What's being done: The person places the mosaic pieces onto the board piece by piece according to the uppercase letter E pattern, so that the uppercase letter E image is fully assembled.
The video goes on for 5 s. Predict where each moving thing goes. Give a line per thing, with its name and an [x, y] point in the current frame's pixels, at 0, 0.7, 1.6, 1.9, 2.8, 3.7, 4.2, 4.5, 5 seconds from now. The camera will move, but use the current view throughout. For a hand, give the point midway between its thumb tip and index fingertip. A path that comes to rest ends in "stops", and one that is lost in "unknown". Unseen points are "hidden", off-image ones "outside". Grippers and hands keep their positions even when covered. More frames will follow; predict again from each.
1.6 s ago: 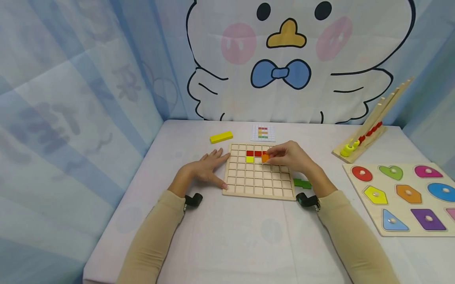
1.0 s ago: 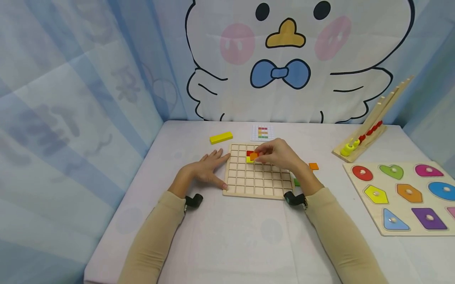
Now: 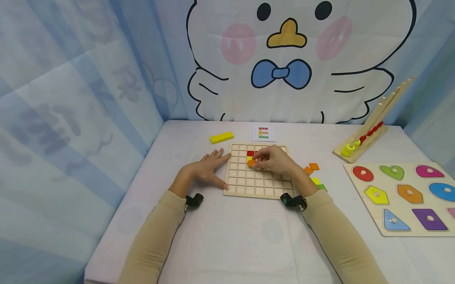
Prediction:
right hand: [253, 164] [252, 166] [252, 166] [254, 160] [280, 154] [300, 163] [306, 170] stops

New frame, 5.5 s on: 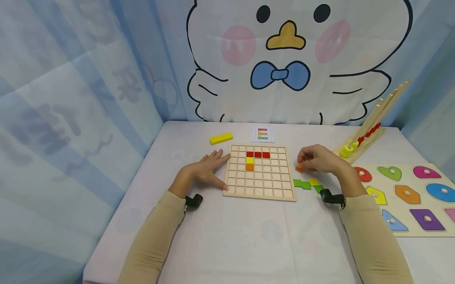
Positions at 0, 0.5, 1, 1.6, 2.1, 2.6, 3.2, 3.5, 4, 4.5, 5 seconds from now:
orange square tile: [300, 167] [292, 160] [282, 155] [262, 155] [258, 158] [259, 164] [258, 166] stops
right hand: [298, 164] [290, 157] [283, 155] [264, 156] [260, 159] [260, 165] [259, 168] [260, 168] [260, 168] [260, 162] [265, 160]

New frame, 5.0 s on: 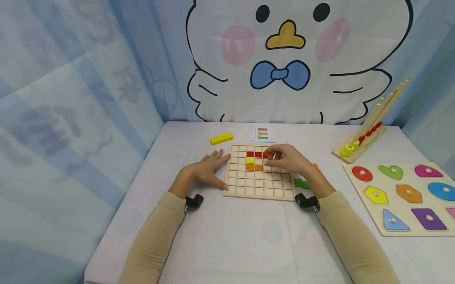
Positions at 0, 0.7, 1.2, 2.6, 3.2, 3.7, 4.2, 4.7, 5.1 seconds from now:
orange square tile: [315, 166] [315, 166] [315, 166] [312, 166] [311, 165] [307, 161] [296, 154] [283, 150] [275, 153]
right hand: [265, 160] [283, 154] [296, 153] [309, 166] [308, 164] [304, 159] [297, 154] [285, 151] [277, 154]

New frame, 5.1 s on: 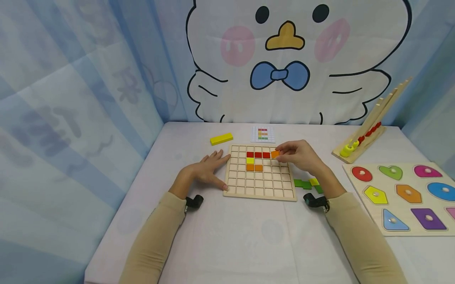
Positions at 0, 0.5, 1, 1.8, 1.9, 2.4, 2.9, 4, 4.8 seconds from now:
orange square tile: [275, 154] [269, 159] [268, 165] stops
right hand: [277, 154] [271, 159] [269, 166] [269, 169] [269, 168] [276, 156] [291, 157] [311, 176] [311, 180]

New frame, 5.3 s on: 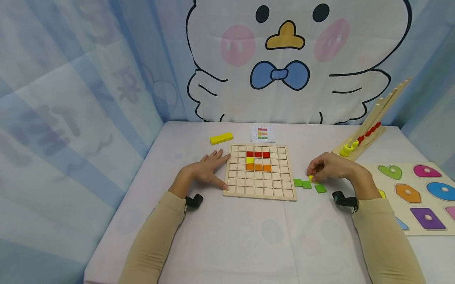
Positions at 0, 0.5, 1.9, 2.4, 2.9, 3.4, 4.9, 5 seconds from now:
yellow square tile: [311, 178] [312, 177] [304, 162] [293, 161] [277, 157] [262, 153] [250, 169] [250, 170]
right hand: [310, 178] [310, 177] [304, 161] [295, 160] [279, 158] [265, 155] [253, 171] [253, 172]

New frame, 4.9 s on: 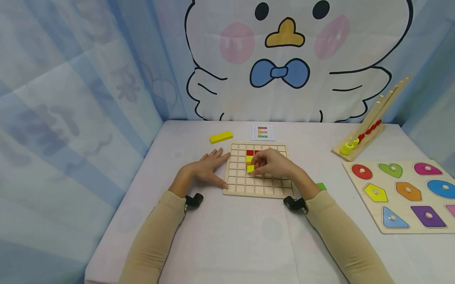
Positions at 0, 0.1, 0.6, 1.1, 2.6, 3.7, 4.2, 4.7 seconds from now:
right hand: [253, 170] [253, 170] [251, 173] [251, 174] [271, 158] [295, 174] [297, 179] [297, 178]

